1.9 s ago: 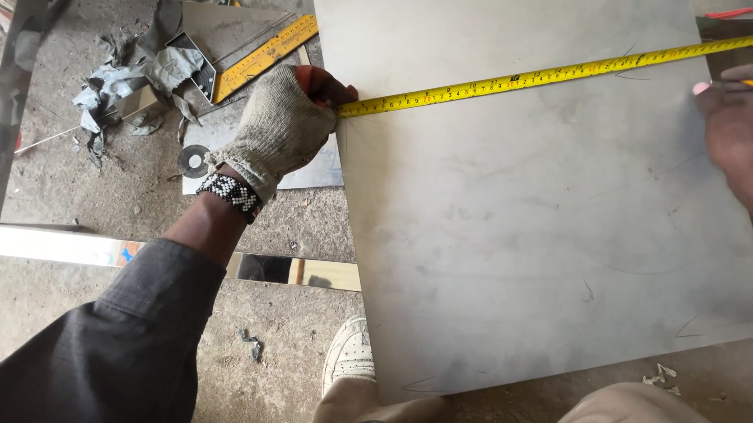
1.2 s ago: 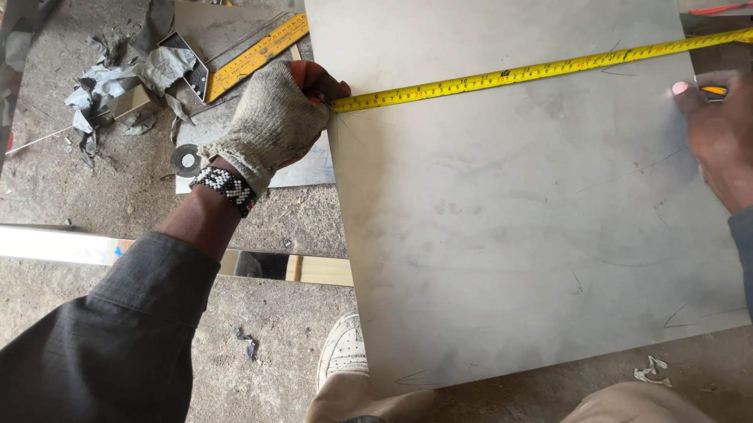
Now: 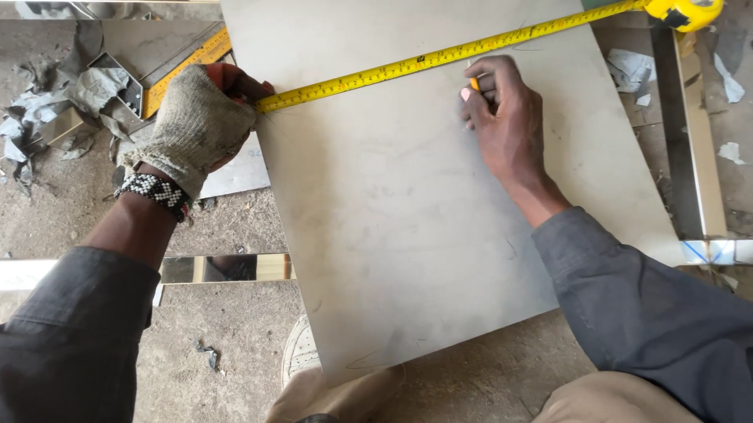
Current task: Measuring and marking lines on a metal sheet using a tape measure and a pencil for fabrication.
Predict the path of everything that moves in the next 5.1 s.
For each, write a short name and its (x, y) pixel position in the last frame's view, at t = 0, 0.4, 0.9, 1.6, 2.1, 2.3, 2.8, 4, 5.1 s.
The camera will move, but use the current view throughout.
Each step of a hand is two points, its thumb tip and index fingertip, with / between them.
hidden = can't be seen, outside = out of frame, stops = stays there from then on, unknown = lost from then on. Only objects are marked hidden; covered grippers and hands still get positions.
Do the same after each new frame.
short yellow pencil: (474, 85) (511, 67) (547, 52) (565, 41) (606, 36) (604, 36) (592, 41) (589, 46) (587, 53)
right hand: (470, 91)/(469, 80) (508, 73)/(520, 77) (546, 57)/(555, 58) (564, 45)/(576, 49) (608, 51)/(613, 51) (611, 47)/(612, 51) (592, 50)/(606, 48) (598, 57)/(594, 52) (601, 61)/(594, 57)

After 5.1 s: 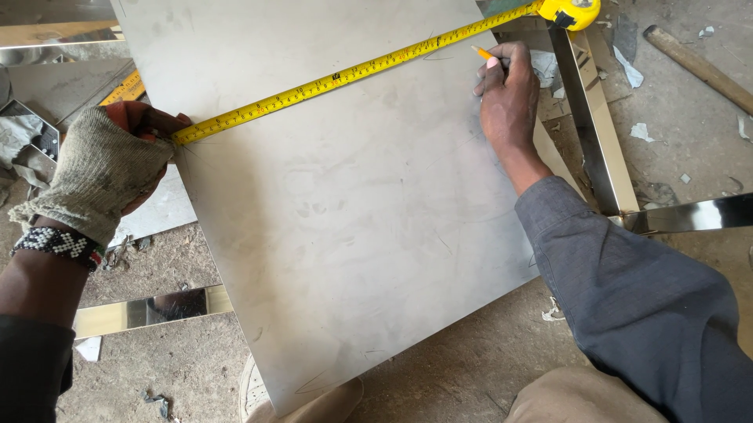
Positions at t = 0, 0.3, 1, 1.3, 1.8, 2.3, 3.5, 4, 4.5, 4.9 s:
short yellow pencil: (485, 55) (484, 54) (480, 54) (480, 56) (479, 57) (477, 57) (474, 59) (476, 58) (495, 29) (510, 4)
right hand: (498, 62)/(491, 59) (496, 61)/(490, 60) (492, 64)/(482, 55) (490, 64)/(481, 56) (489, 65)/(479, 56) (487, 66)/(472, 57) (487, 68)/(473, 60) (489, 69)/(473, 57) (509, 70)/(513, 72) (489, 52)/(495, 21)

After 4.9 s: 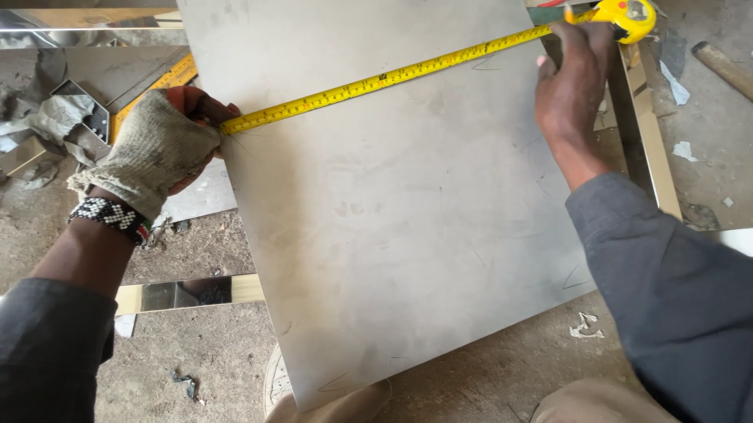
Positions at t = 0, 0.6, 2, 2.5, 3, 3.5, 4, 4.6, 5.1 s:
yellow tape measure: (416, 69) (409, 73) (410, 76) (405, 80) (397, 80) (391, 81) stops
short yellow pencil: (569, 15) (484, 33) (477, 42) (477, 35) (463, 41) (459, 42) stops
left hand: (205, 136)/(234, 121) (199, 130)/(233, 121) (196, 132)/(230, 118) (198, 133)/(235, 120) (197, 134)/(237, 119) (197, 132)/(232, 118) (195, 134)/(234, 119) (202, 122)/(232, 117) (204, 119)/(229, 114)
right hand: (541, 62)/(552, 31) (494, 52)/(485, 45) (487, 59)/(483, 53) (477, 63)/(481, 55) (466, 63)/(476, 60) stops

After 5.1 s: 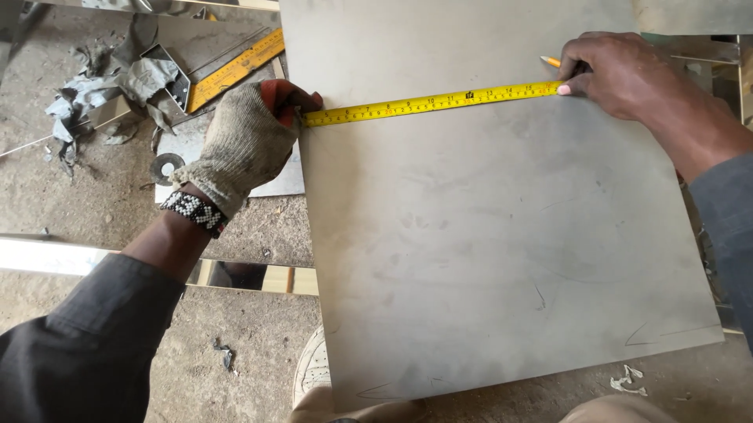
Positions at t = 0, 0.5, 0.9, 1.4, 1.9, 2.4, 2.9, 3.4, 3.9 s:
yellow tape measure: (480, 96) (478, 95) (479, 94) (385, 110) (418, 103) (424, 100) stops
short yellow pencil: (554, 62) (553, 61) (553, 60) (552, 61) (551, 58) (600, 17) (595, 80) (594, 75) (583, 77)
left hand: (288, 108)/(312, 107) (286, 107)/(313, 106) (301, 109)/(319, 94) (504, 102)/(515, 69) (535, 71)/(541, 74) (533, 77)/(546, 73) (538, 74)/(545, 71) stops
right hand: (563, 87)/(566, 85) (561, 85)/(566, 83) (560, 84)/(566, 82) (558, 86)/(564, 80) (562, 83)/(568, 78) (582, 52)/(590, 36) (577, 79)/(584, 81) (584, 77)/(572, 82) (573, 78)/(564, 85)

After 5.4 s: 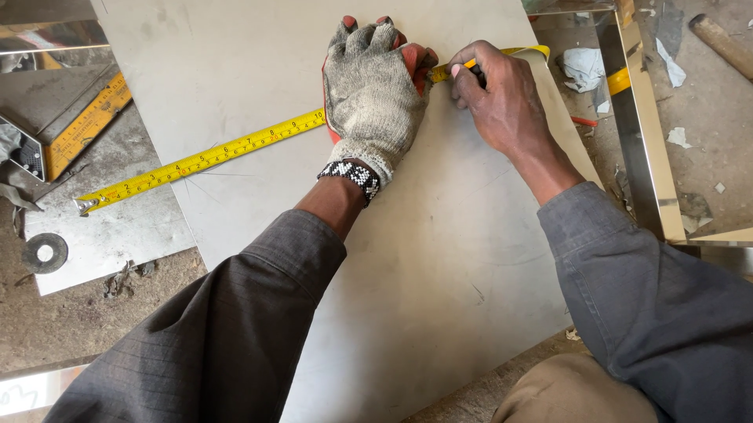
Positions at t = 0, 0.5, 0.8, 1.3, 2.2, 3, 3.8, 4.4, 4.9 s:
short yellow pencil: (468, 65) (476, 56) (474, 62) (470, 64) (479, 62) (489, 59) (491, 57) (483, 63) (482, 62)
right hand: (457, 69)/(454, 76) (471, 68)/(456, 76) (465, 63)/(455, 73) (461, 72)/(454, 78) (468, 72)/(458, 70) (482, 64)/(468, 57) (483, 61)/(471, 59) (469, 68)/(460, 73) (471, 65)/(466, 73)

